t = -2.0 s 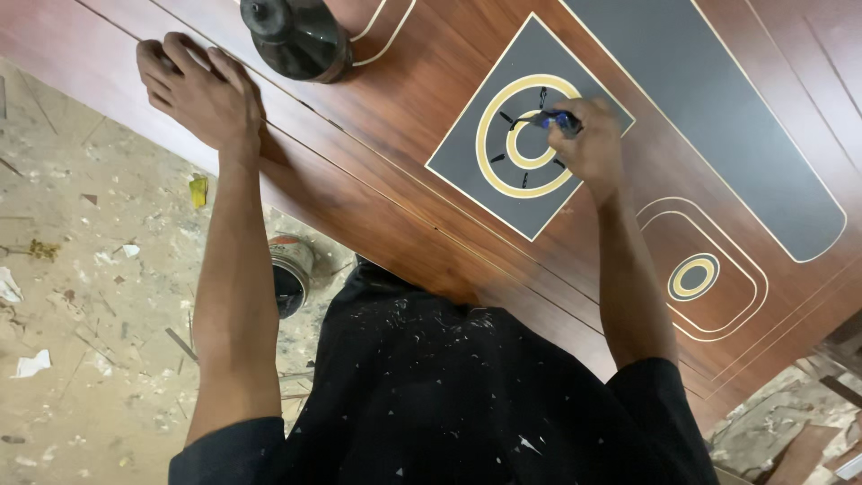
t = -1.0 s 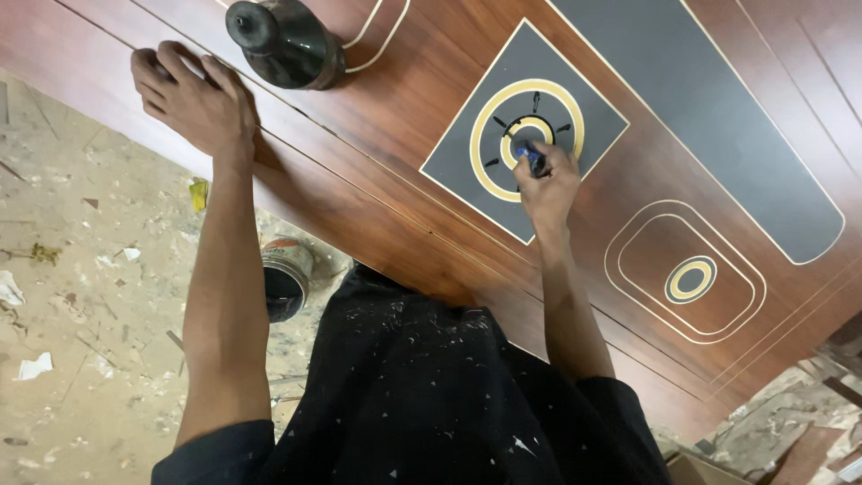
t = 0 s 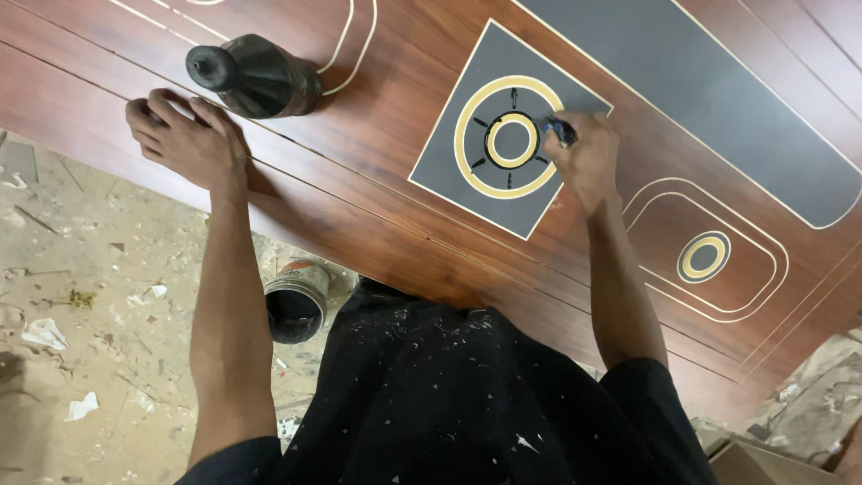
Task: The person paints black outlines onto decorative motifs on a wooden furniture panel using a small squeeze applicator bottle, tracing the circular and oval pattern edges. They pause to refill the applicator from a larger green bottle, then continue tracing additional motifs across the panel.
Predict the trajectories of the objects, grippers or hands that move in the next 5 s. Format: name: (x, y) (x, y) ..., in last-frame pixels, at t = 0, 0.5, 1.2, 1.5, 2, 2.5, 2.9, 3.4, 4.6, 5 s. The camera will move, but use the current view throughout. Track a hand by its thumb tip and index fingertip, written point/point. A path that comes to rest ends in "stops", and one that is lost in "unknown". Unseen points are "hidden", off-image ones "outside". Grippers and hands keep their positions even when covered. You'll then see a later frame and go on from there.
small blue squeeze applicator bottle: (560, 131) (549, 141) (552, 168) (531, 149) (546, 163) (567, 145) (543, 111) (545, 88) (527, 119) (496, 171)
small black applicator nozzle cap: (544, 124) (527, 135) (540, 156) (518, 133) (528, 158) (547, 146) (519, 104) (525, 87) (522, 100) (486, 156)
right hand: (552, 133)/(555, 118) (542, 145)/(549, 127) (543, 170)/(549, 154) (523, 150)/(535, 133) (540, 165)/(544, 149) (560, 150)/(564, 136) (539, 112)/(542, 97) (537, 90)/(539, 69) (517, 118)/(529, 110) (486, 170)/(495, 155)

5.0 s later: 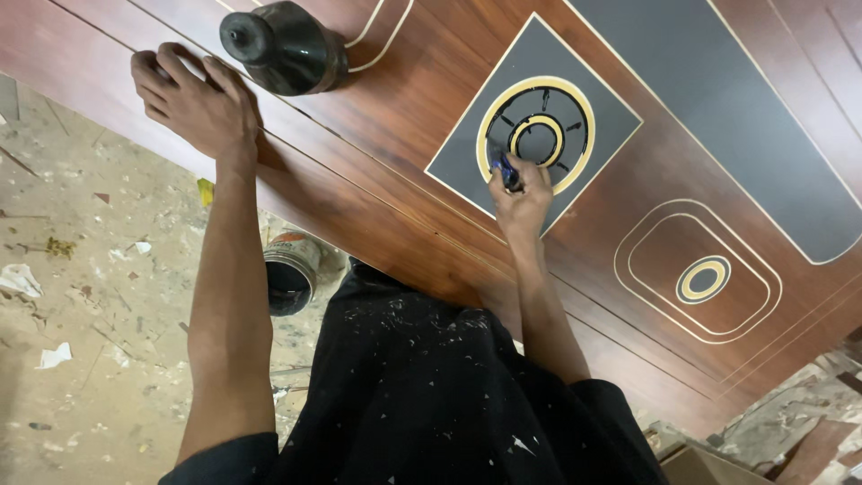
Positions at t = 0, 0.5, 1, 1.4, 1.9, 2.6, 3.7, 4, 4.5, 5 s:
small blue squeeze applicator bottle: (508, 174) (567, 197) (611, 125) (566, 204) (584, 184) (440, 189) (402, 195) (395, 197) (391, 170) (384, 143)
small black applicator nozzle cap: (500, 158) (547, 195) (594, 121) (565, 188) (566, 182) (449, 175) (385, 178) (386, 181) (344, 154) (305, 107)
left hand: (206, 62)/(168, 46) (197, 51)/(167, 43) (187, 41)/(159, 40) (185, 48)/(157, 43) (196, 43)/(165, 34) (380, 151)/(386, 134) (410, 183)/(401, 143) (393, 186)/(396, 153) (394, 155)/(361, 142) (344, 137)/(314, 89)
right hand: (497, 171)/(509, 158) (559, 200)/(558, 189) (601, 137)/(603, 120) (559, 211)/(572, 207) (581, 183)/(580, 180) (452, 193)/(451, 177) (403, 199)/(410, 186) (396, 205)/(402, 194) (392, 166)/(402, 150) (516, 272)/(505, 200)

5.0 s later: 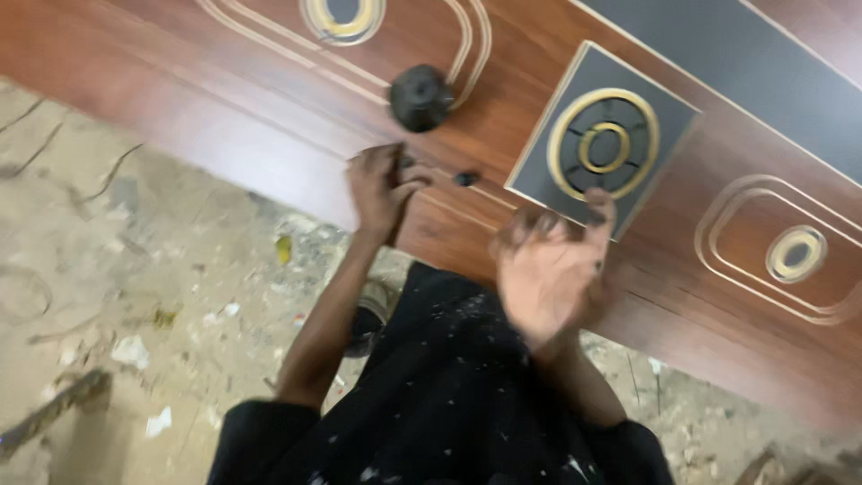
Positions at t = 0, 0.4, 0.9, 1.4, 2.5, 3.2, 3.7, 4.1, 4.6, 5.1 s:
small blue squeeze applicator bottle: (465, 178) (465, 178) (465, 178) hidden (485, 189) (600, 286) (597, 263) (583, 251) (575, 236) (573, 235)
large green plastic bottle: (419, 98) (419, 98) (405, 100) (524, 205) (604, 320) (620, 366) (610, 356) (602, 358) (611, 364) (609, 364)
small black applicator nozzle cap: (407, 162) (390, 157) stops
left hand: (421, 186)/(396, 150) (382, 169)/(319, 120) (407, 112)/(322, 59) (516, 217)/(474, 147) (490, 186)/(492, 181) (584, 279)/(619, 261) (573, 266)/(608, 250) (559, 250)/(596, 238) (544, 237)/(586, 224) (543, 233)/(583, 222)
right hand: (613, 265)/(590, 208) outside outside (504, 281)/(570, 213) (555, 323)/(625, 291) (573, 397)/(611, 317) (579, 384)/(582, 303) (584, 383)/(581, 308) (592, 369)/(579, 311) (590, 368)/(578, 312)

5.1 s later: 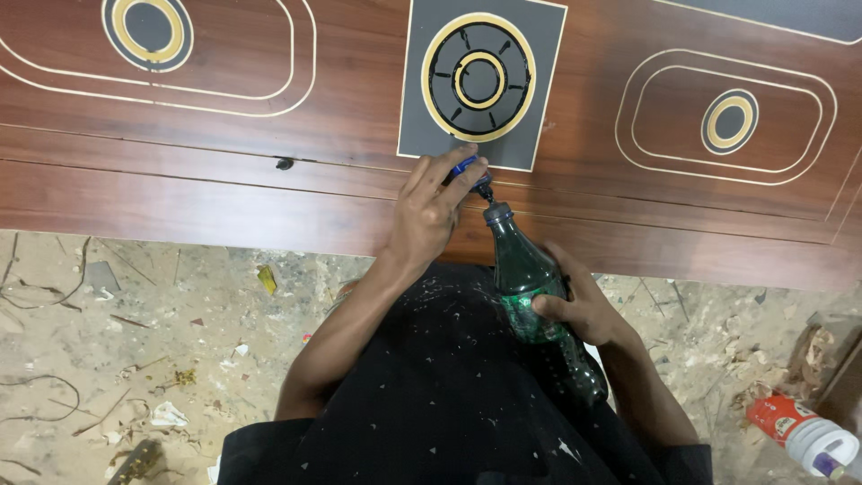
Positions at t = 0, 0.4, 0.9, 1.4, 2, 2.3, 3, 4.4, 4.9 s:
small blue squeeze applicator bottle: (473, 176) (475, 176) (474, 177) (475, 178) (479, 191) (474, 220) (400, 242) (355, 282) (356, 278)
large green plastic bottle: (535, 296) (536, 297) (536, 299) (537, 301) (540, 307) (568, 306) (474, 302) (455, 344) (454, 344)
left hand: (454, 184)/(483, 160) (456, 184)/(485, 161) (458, 184)/(485, 162) (461, 183)/(486, 163) (462, 211)/(489, 178) (468, 234)/(479, 207) (406, 244)/(392, 233) (365, 290)/(348, 276) (366, 289)/(349, 270)
right hand: (535, 305)/(526, 251) (537, 305)/(528, 251) (537, 307)/(528, 253) (540, 310)/(527, 251) (544, 318)/(530, 254) (590, 315)/(551, 265) (502, 298)/(476, 249) (466, 350)/(453, 296) (466, 350)/(451, 288)

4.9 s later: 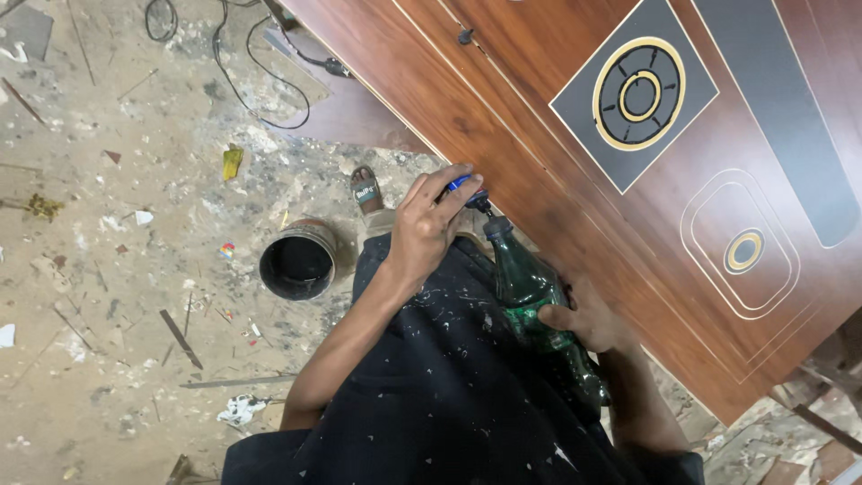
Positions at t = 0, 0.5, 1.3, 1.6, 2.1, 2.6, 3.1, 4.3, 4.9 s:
small blue squeeze applicator bottle: (469, 193) (474, 192) (472, 189) (437, 182) (268, 183) (251, 184) (384, 205) (576, 347) (560, 344)
large green plastic bottle: (535, 304) (539, 305) (540, 305) (539, 243) outside stops
small black applicator nozzle cap: (465, 36) (465, 36) (465, 36) (465, 36) (460, 82) (455, 124) (451, 162) (604, 350) (585, 348)
left hand: (461, 211)/(480, 178) (469, 209)/(484, 175) (466, 206)/(478, 179) (443, 190)/(438, 165) (284, 185)/(262, 166) (265, 187)/(246, 167) (390, 208)/(387, 187) (581, 353)/(588, 339) (557, 349)/(563, 334)
right hand: (543, 315)/(523, 260) (544, 318)/(523, 260) (547, 316)/(525, 258) (520, 269)/(541, 200) (387, 15)/outside (465, 22)/outside (438, 171)/(442, 148) (594, 376)/(596, 343) (569, 357)/(574, 340)

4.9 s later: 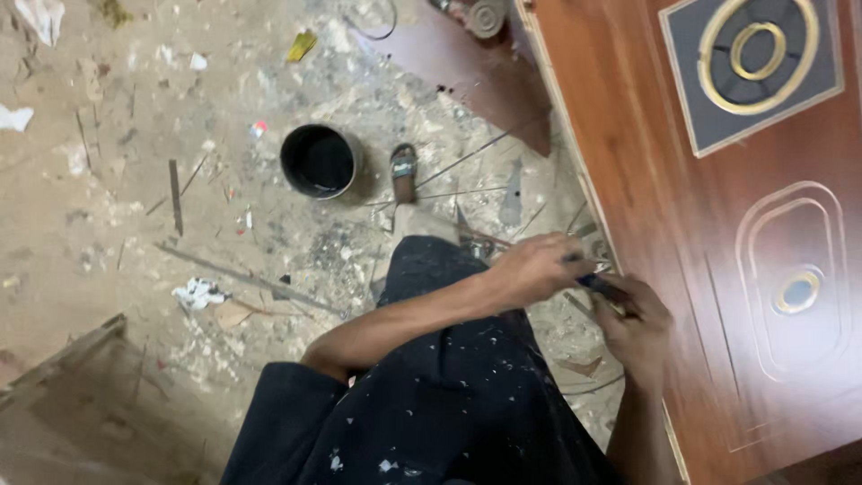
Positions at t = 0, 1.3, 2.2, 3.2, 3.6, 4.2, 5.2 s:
small blue squeeze applicator bottle: (589, 278) (656, 118) (752, 45) (777, 144) (790, 46) (772, 143) (692, 118)
small black applicator nozzle cap: (613, 292) (678, 100) (739, 36) (781, 123) (780, 30) (779, 124) (684, 101)
left hand: (583, 282)/(597, 268) (666, 133)/(671, 113) (500, 46)/(497, 33) (523, 47)/(523, 31) (509, 28)/(506, 11) (514, 48)/(513, 30) (499, 32)/(499, 15)
right hand: (593, 295)/(606, 278) (662, 144)/(678, 128) (754, 46)/(762, 45) (767, 140)/(781, 143) (789, 47)/(800, 45) (762, 142)/(786, 139) (696, 116)/(699, 119)

